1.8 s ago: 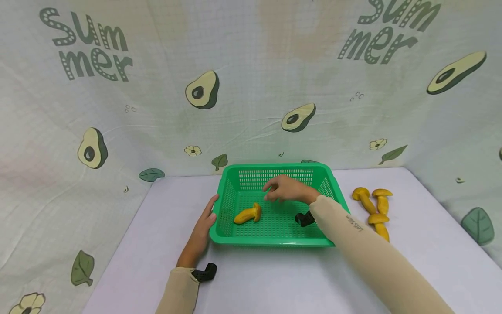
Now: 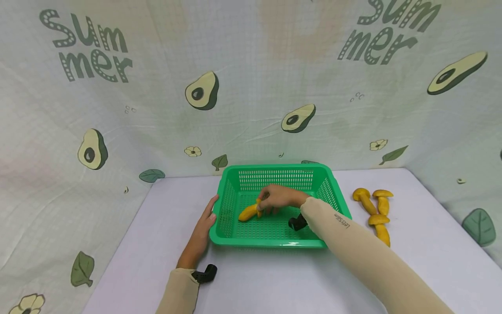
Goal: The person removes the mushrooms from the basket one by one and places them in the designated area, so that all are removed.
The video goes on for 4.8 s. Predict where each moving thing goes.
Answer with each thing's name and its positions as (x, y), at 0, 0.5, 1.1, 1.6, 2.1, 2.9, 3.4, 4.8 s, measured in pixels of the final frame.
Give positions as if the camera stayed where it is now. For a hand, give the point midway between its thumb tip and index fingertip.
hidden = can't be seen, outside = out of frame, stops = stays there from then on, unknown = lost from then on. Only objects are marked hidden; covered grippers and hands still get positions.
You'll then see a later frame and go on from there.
yellow mushroom: (252, 210) (257, 199) (261, 193) (263, 193) (264, 190) (265, 186) (267, 185) (288, 174)
right hand: (258, 209) (262, 194) (264, 186) (263, 184) (264, 181) (265, 176) (266, 173) (290, 161)

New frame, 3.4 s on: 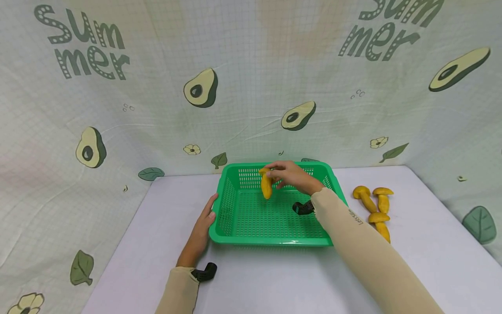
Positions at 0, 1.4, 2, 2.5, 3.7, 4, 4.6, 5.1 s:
yellow mushroom: (267, 183) (288, 172) (299, 172) (312, 177) (339, 191) (344, 195) (360, 200) (379, 208)
right hand: (266, 172) (290, 159) (303, 160) (318, 164) (347, 179) (353, 183) (376, 191) (391, 195)

